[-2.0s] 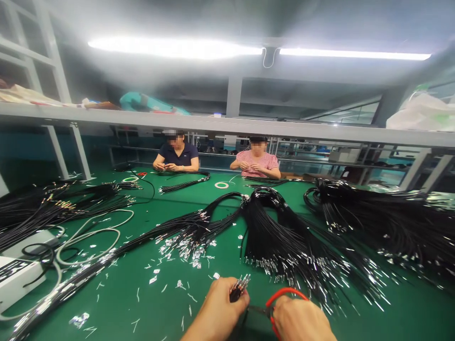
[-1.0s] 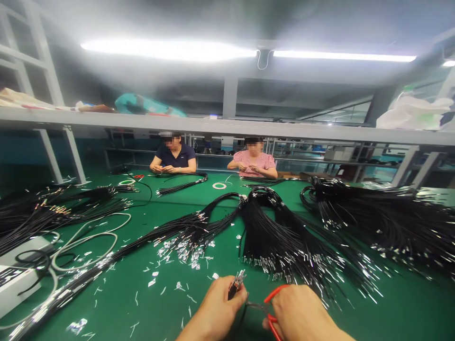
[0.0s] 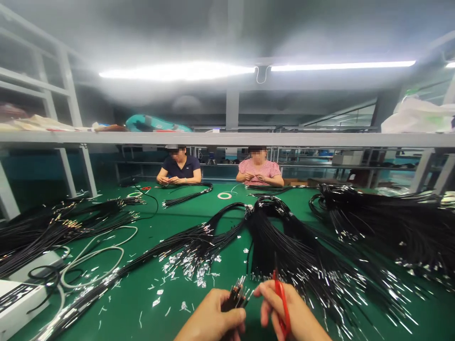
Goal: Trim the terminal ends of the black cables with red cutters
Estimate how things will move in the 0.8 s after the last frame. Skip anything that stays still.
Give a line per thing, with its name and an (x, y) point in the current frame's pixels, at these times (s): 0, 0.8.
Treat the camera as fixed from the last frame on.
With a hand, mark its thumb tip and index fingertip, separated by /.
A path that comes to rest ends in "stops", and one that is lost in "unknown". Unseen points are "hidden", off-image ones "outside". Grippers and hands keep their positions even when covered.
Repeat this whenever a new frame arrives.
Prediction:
left hand: (246, 318)/(246, 321) (253, 302)/(244, 309)
right hand: (260, 283)/(255, 298) (260, 292)/(258, 305)

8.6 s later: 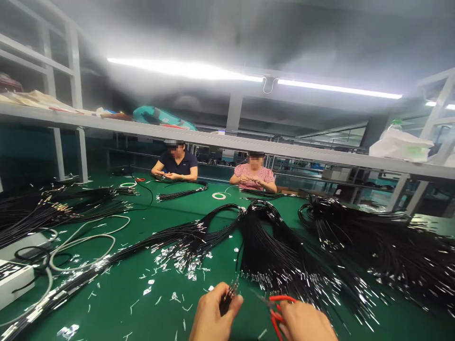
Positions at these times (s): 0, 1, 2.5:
red-handled cutters: (274, 307) outside outside
small bundle of black cables with metal terminals: (227, 299) outside outside
left hand: (240, 295)/(236, 310) outside outside
right hand: (279, 314)/(282, 327) outside outside

